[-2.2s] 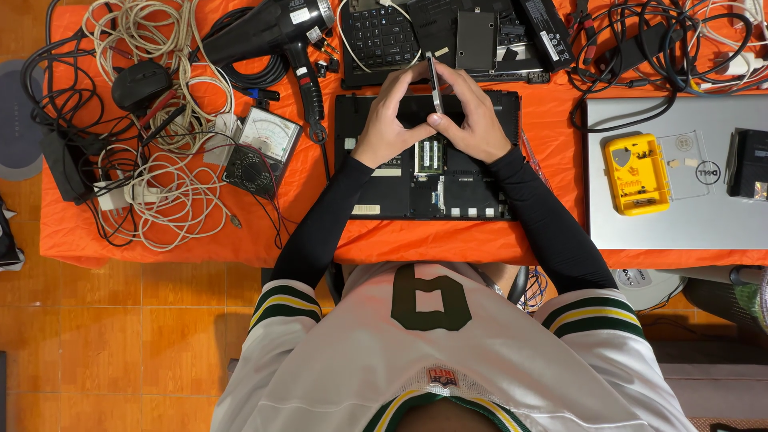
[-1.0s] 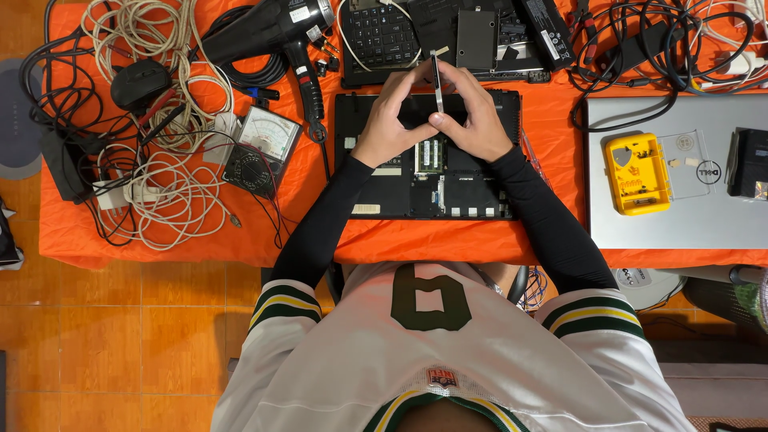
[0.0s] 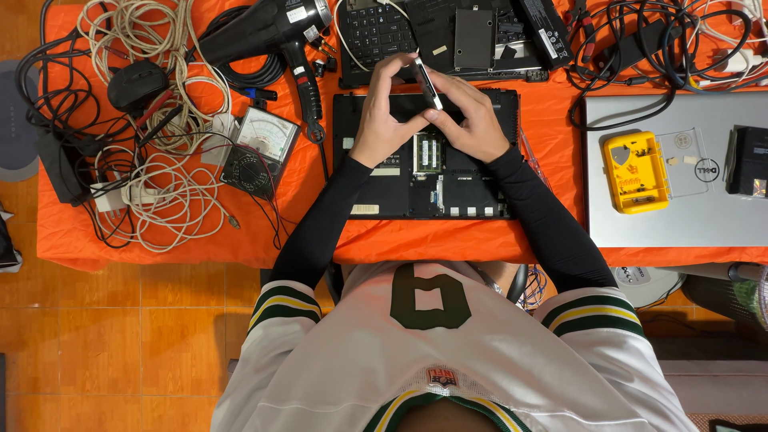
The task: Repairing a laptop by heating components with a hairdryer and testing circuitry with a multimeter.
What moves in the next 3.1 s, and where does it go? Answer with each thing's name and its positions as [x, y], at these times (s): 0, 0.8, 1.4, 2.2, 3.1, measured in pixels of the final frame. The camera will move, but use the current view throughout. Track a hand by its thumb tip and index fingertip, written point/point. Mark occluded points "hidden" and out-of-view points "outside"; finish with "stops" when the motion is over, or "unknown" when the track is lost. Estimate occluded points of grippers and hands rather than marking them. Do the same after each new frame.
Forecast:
right hand: [424, 114]/[426, 70] [435, 103]/[438, 86] [443, 99]/[444, 88] [441, 100]/[442, 86] [431, 116]/[431, 69]

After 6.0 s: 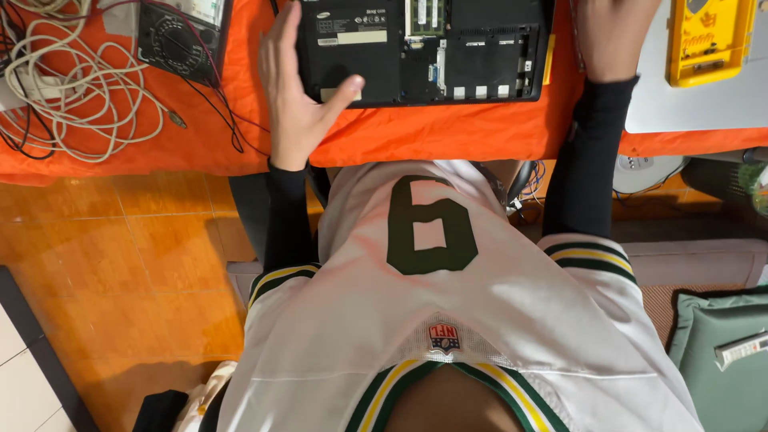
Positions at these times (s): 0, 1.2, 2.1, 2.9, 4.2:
red multimeter probe: hidden hidden [487, 80] [546, 79] [457, 38]
black multimeter probe: hidden hidden [454, 108] hidden [439, 47]
right hand: outside [574, 13]/[568, 6] [463, 79]/[470, 41] [514, 74]/[513, 65] [440, 80]/[447, 20]

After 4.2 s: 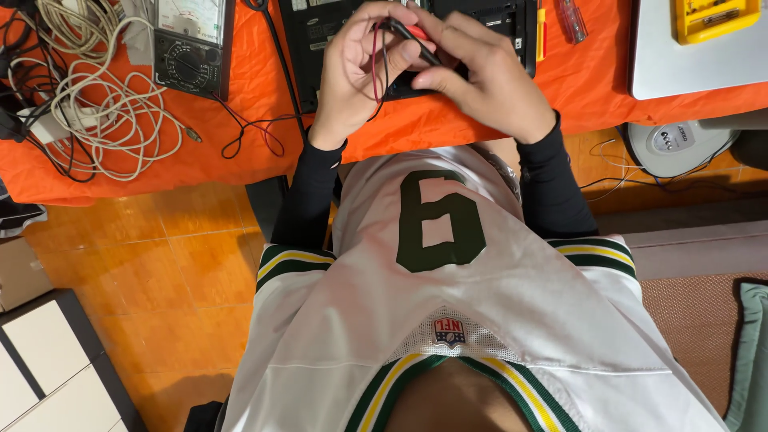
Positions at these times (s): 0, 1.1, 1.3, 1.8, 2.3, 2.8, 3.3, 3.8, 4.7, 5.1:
red multimeter probe: [416, 34] [380, 15] [370, 23] [365, 14] [406, 7] [410, 15] [428, 20] [429, 24] [422, 21] [426, 13]
black multimeter probe: [414, 42] [489, 67] [484, 74] [475, 75] [493, 65] [481, 77] [459, 93] [457, 94] [458, 99] [463, 96]
left hand: [418, 53]/[411, 21] outside outside [371, 5]/[373, 1] outside [415, 16]/[412, 11] [429, 36]/[420, 18] [426, 38]/[422, 15] [424, 34]/[416, 21] [426, 31]/[417, 18]
right hand: [419, 75]/[415, 14] [464, 53]/[464, 39] [458, 57]/[457, 39] [451, 64]/[448, 43] [470, 56]/[470, 47] [451, 63]/[453, 72] [431, 83]/[435, 87] [429, 83]/[433, 87] [429, 87]/[434, 91] [433, 86]/[439, 91]

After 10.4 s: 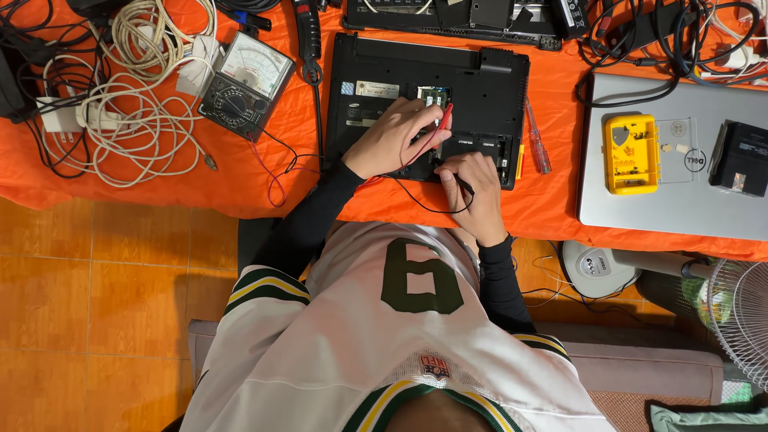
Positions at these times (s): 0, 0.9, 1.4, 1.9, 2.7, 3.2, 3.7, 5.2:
red multimeter probe: [444, 120] [442, 116] [441, 118] [440, 117] [472, 189] [247, 90] [161, 55] [181, 72]
black multimeter probe: [461, 181] [460, 181] [460, 183] [459, 183] [466, 184] [306, 74] [181, 33] [172, 34]
left hand: [444, 135]/[437, 122] [443, 131]/[437, 116] [438, 133]/[435, 117] [442, 133]/[433, 120] [464, 189]/[477, 170] [275, 78]/[258, 72] [171, 59]/[149, 35] [455, 197]/[441, 143]
right hand: [442, 169]/[442, 173] [443, 168]/[442, 171] [441, 173]/[442, 177] [440, 173]/[442, 178] [453, 175]/[461, 173] [445, 173]/[450, 160] [459, 168]/[460, 159] [538, 164]/[541, 159]

